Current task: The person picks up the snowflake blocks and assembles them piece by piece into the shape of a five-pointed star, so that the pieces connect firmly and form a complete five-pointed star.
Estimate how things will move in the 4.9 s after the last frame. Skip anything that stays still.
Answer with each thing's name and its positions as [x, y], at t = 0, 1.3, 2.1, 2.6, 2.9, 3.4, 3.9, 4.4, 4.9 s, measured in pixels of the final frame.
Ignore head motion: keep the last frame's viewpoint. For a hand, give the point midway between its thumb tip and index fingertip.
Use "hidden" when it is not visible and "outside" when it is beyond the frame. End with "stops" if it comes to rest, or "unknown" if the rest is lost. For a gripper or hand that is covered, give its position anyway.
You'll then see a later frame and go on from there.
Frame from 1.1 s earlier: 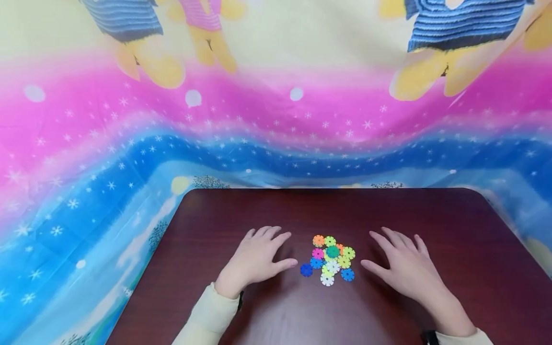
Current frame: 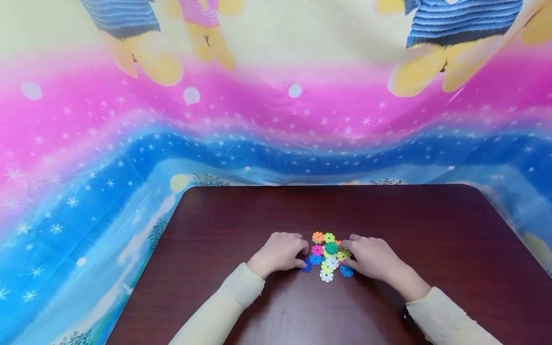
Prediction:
dark blue snowflake block: [307, 266] [307, 263] [319, 243] [323, 243] [323, 243] [323, 246] [322, 242] stops
yellow snowflake block: [343, 256] [343, 255] [338, 242] [337, 241] [336, 241] [331, 244] [330, 240] stops
left hand: [309, 263] [310, 265] [320, 246] [324, 247] [324, 248] [324, 250] [323, 245] stops
right hand: [345, 260] [344, 260] [340, 247] [338, 246] [337, 247] [334, 250] [333, 242] [349, 252] [350, 251]

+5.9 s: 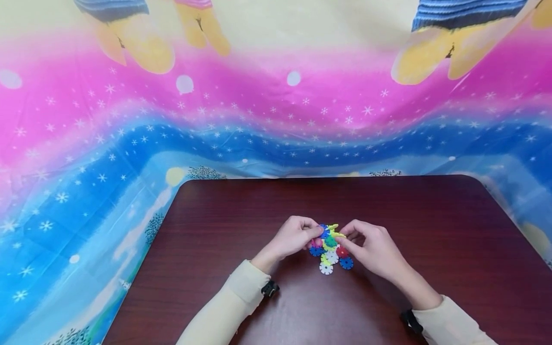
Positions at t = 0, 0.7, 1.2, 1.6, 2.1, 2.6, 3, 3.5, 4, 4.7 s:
dark blue snowflake block: [324, 232] [326, 232] [326, 233] [316, 230] [285, 230] [279, 234] [276, 235] stops
yellow snowflake block: [333, 227] [335, 227] [335, 228] [325, 225] [292, 225] [287, 230] [283, 231] hidden hidden hidden
yellow snowflake block: [339, 235] [336, 235] [335, 234] [327, 231] [293, 232] [287, 237] [284, 237] hidden hidden hidden
red snowflake block: [342, 252] [342, 252] [342, 252] [342, 252] [342, 252] [343, 251] [344, 250] [340, 248] [343, 244] [344, 238]
left hand: [327, 234] [329, 235] [329, 235] [319, 233] [287, 232] [280, 236] [281, 222] [317, 238] [321, 245] [323, 239]
right hand: [341, 241] [340, 241] [338, 241] [339, 239] [349, 253] [346, 255] [347, 253] [344, 252] [346, 249] [349, 244]

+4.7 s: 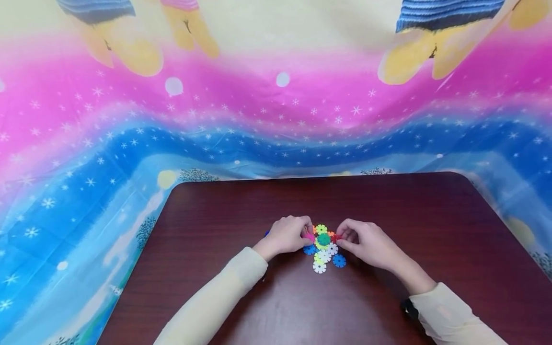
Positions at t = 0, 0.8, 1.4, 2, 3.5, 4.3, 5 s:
pink snowflake block: [309, 237] [317, 233] [320, 234] [316, 233] [318, 232] stops
red snowflake block: [336, 237] [331, 231] [328, 233] [326, 230] [327, 229] stops
blue snowflake block: [339, 261] [339, 261] [339, 261] [339, 261] [336, 237] [332, 236] [330, 238]
left hand: [316, 238] [322, 233] [324, 234] [320, 231] [322, 231] [325, 233] [327, 237]

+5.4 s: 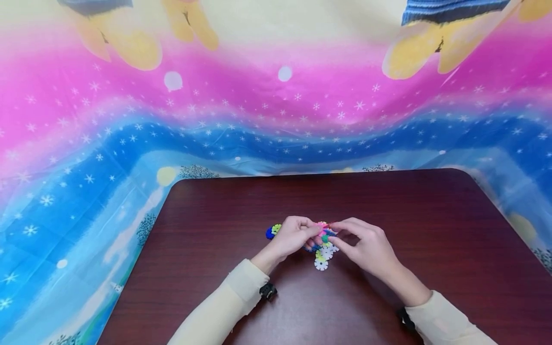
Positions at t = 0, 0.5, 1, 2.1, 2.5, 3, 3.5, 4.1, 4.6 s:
pink snowflake block: [323, 230] [297, 229] [273, 239] [264, 243] stops
red snowflake block: [329, 226] [305, 225] [279, 238] [274, 240] hidden hidden hidden hidden hidden
blue snowflake block: [330, 234] [305, 233] [279, 243] [273, 248] hidden hidden hidden hidden hidden
yellow snowflake block: [320, 256] [320, 256] [320, 256] [320, 256] [320, 256] [310, 240] [314, 238] [319, 233] [320, 235]
white snowflake block: [327, 253] [327, 253] [327, 253] [324, 252] [325, 251] [327, 252] [328, 243] [330, 235] [330, 234]
left hand: [326, 232] [302, 232] [275, 240] [272, 227] [305, 237] [314, 243] [317, 236] [322, 229] [323, 232]
right hand: [332, 235] [336, 251] [331, 255] [327, 254] [328, 254] [330, 255] [332, 245] [333, 238] [333, 237]

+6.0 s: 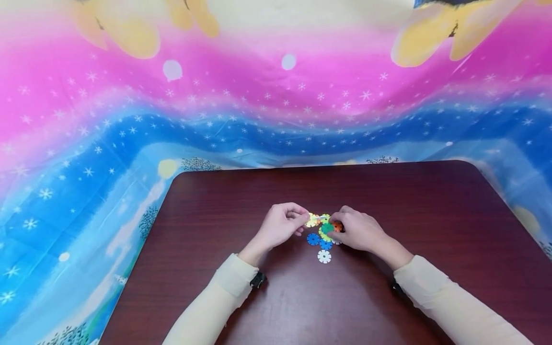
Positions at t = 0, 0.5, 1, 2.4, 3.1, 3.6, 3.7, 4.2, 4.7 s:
yellow snowflake block: [310, 220] [310, 221] [313, 220] [323, 221] [294, 223] [278, 243] [278, 244] [277, 246] [277, 250]
white snowflake block: [320, 218] [320, 218] [323, 216] [333, 215] [304, 219] [288, 244] [288, 245] stops
green snowflake block: [328, 228] [329, 227] [333, 225] [330, 223] [303, 229] [283, 252] stops
yellow snowflake block: [325, 218] [325, 218] [325, 218] [325, 218] [325, 218] [325, 218] [325, 218] [325, 218] [329, 233]
left hand: [313, 217] [312, 218] [316, 217] [324, 218] [296, 221] [281, 242] [281, 243] [280, 232] [290, 225]

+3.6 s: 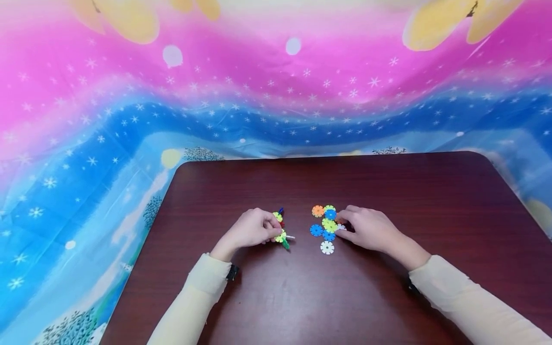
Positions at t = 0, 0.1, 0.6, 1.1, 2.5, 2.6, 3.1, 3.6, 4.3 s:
blue snowflake block: [317, 230] [317, 230] [317, 230] [317, 230] [320, 224] [322, 222] [326, 216] stops
yellow snowflake block: [329, 209] [329, 209] [329, 209] [333, 225] [341, 217] [341, 217] [338, 220] stops
left hand: [283, 234] [284, 236] [283, 224] [294, 218] [323, 224] [325, 221] [328, 216] stops
right hand: [339, 229] [338, 229] [336, 229] [335, 228] [346, 220] stops

